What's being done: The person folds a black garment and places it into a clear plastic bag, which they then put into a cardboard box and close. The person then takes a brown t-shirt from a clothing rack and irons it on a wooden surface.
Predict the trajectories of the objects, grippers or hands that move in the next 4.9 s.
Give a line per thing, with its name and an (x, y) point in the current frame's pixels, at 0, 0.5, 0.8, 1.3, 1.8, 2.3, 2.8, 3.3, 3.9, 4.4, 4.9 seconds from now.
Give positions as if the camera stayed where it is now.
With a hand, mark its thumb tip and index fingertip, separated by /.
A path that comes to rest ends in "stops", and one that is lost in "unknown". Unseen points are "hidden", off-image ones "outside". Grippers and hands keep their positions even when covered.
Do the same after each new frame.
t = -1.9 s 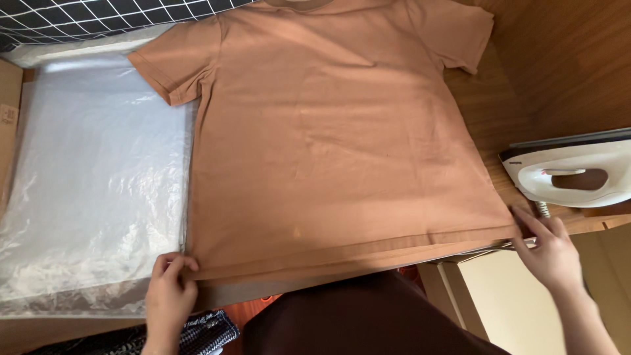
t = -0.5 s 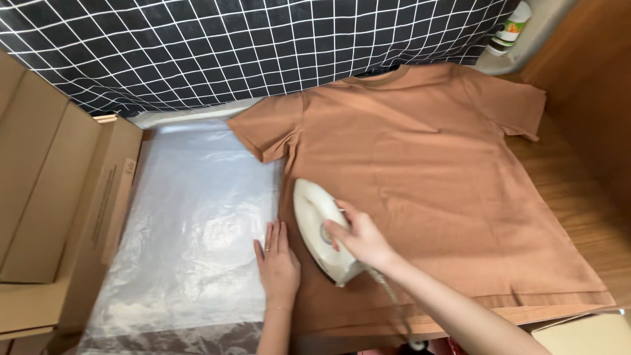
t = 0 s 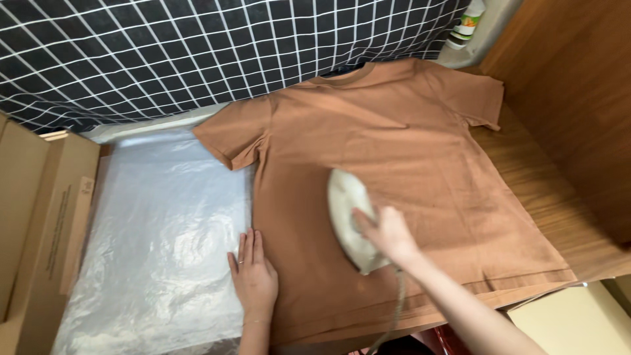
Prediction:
white electric iron: (355, 219) (509, 209) (517, 206) (512, 201) (385, 222) (293, 254) (284, 258) (350, 278) (535, 258) (535, 249) (480, 263)
left hand: (260, 259)/(257, 233) (257, 263)/(254, 236) (366, 223)/(365, 201) (554, 186)/(540, 197) (391, 204)/(388, 215) (262, 256)/(268, 249) (263, 292)/(263, 278) (263, 292)/(266, 277) (258, 298)/(263, 274) (577, 252)/(550, 243) (505, 267)/(488, 270)
right hand: (354, 213)/(368, 227) (528, 199)/(536, 212) (566, 192)/(543, 191) (564, 224)/(535, 213) (521, 233)/(516, 222) (502, 226)/(492, 216) (273, 259)/(282, 232) (351, 286)/(364, 252) (557, 259)/(544, 234) (592, 247)/(561, 242) (547, 252)/(533, 248)

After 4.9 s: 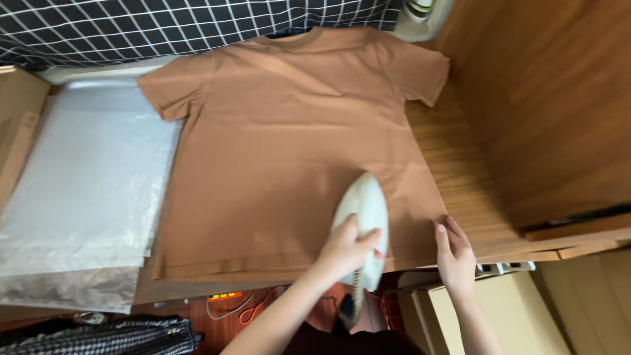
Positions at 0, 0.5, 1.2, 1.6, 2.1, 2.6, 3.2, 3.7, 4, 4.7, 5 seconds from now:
brown t-shirt: (296, 153) (296, 153) (296, 153) (296, 153) (296, 153) (296, 153) (296, 153) (326, 160) (344, 173) (335, 182) (327, 181)
white electric iron: (362, 227) (176, 249) (232, 202) (345, 214) (491, 153) (499, 152) (491, 157) stops
left hand: (380, 232)/(369, 234) (182, 249)/(187, 257) (280, 231)/(270, 208) (348, 250)/(354, 246) (282, 188)/(276, 171) (281, 187)/(277, 172) (217, 155)/(189, 142) (293, 202)/(294, 196) (237, 182)/(246, 174) (258, 189)/(250, 183) (252, 199)/(252, 196)
right hand: (440, 227)/(435, 225) (422, 231)/(433, 214) (278, 208)/(276, 208) (359, 241)/(359, 231) (483, 200)/(484, 181) (475, 199)/(474, 182) (412, 200)/(414, 196) (262, 172)/(286, 153) (310, 200)/(312, 193) (260, 207)/(276, 201) (253, 196)/(270, 187)

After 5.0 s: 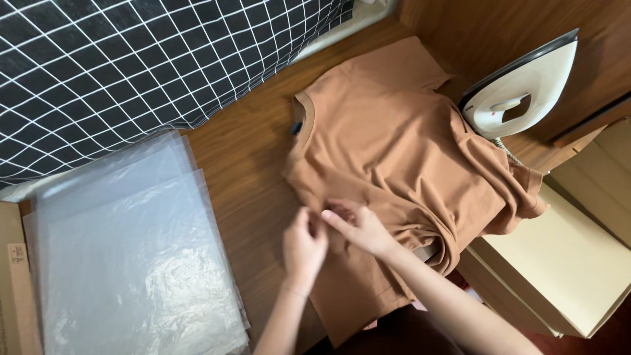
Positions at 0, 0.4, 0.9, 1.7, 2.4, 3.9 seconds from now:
brown t-shirt: (404, 168) (424, 176) (426, 191) (417, 292) (421, 288) (295, 171)
left hand: (320, 220)/(317, 218) (336, 202)/(340, 184) (356, 211)/(346, 173) outside/(351, 333) outside (165, 184)/(142, 192)
right hand: (325, 216)/(328, 202) (410, 243)/(396, 227) (496, 272)/(492, 275) (603, 256)/(569, 243) (546, 121)/(538, 126) (384, 78)/(389, 77)

